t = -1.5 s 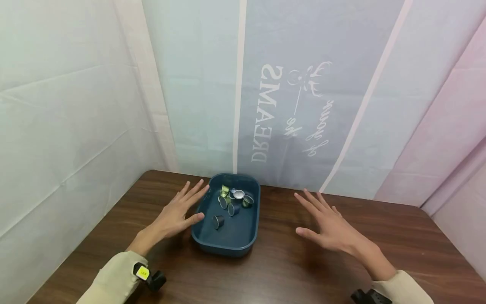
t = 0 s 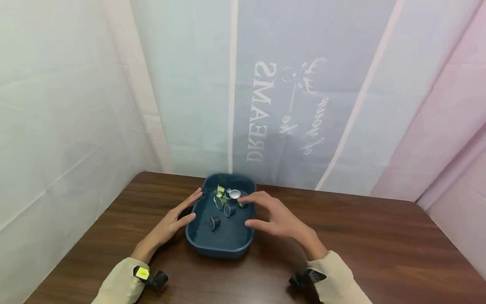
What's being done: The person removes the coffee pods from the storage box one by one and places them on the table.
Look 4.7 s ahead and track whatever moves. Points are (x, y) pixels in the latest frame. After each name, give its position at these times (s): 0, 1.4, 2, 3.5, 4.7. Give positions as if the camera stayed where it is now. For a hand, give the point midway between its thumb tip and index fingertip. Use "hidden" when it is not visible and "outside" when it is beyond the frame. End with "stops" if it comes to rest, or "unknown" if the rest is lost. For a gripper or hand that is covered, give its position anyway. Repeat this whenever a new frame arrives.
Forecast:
black coffee pod: (214, 223) (214, 223) (214, 222) (213, 224) (246, 186)
right hand: (245, 214) (218, 226) (214, 225) (212, 227) (249, 188)

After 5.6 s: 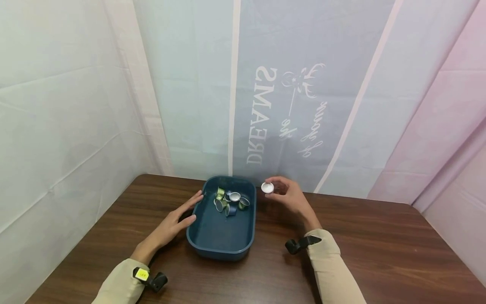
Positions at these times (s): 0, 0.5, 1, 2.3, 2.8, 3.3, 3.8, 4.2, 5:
black coffee pod: (268, 188) (269, 195) (269, 197) stops
right hand: (270, 191) (271, 197) (271, 199) (275, 196) (267, 187) (251, 196) (237, 207) (232, 211) (230, 216)

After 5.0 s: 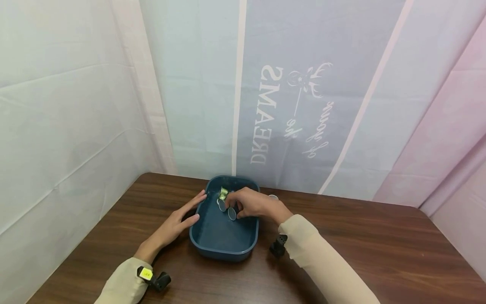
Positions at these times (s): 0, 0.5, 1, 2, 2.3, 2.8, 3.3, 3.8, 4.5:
blue coffee pod: (233, 213) (232, 215) (233, 215) (232, 205) (238, 194) (251, 185) (267, 181) (292, 188) (289, 198)
right hand: (234, 216) (233, 218) (234, 221) (233, 209) (240, 197) (252, 189) (268, 185) (293, 191) (290, 201)

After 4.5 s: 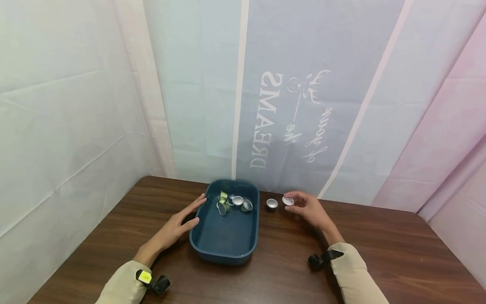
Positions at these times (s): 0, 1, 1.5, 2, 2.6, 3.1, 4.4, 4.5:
right hand: (290, 204) (287, 209) (290, 205) (283, 197) (257, 196) (235, 205) (222, 217) (222, 219)

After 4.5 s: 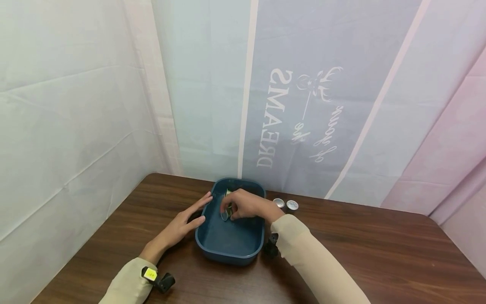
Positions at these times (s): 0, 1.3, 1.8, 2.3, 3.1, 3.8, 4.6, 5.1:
green coffee pod: (226, 214) (226, 210) (241, 198) (274, 188) (303, 194) (310, 203) (307, 209) (307, 210)
right hand: (228, 218) (227, 212) (243, 199) (275, 191) (304, 196) (312, 204) (309, 212) (309, 213)

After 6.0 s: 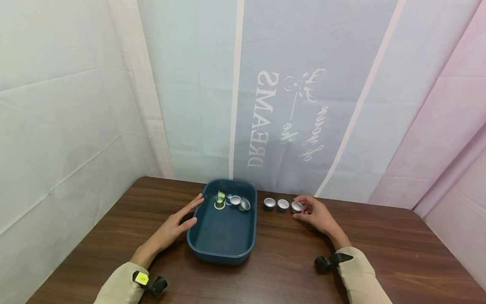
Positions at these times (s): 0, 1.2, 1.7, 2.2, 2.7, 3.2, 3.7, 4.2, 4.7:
right hand: (299, 211) (299, 199) (279, 194) (260, 193) (241, 196) (229, 198) (224, 204) (220, 205) (219, 214)

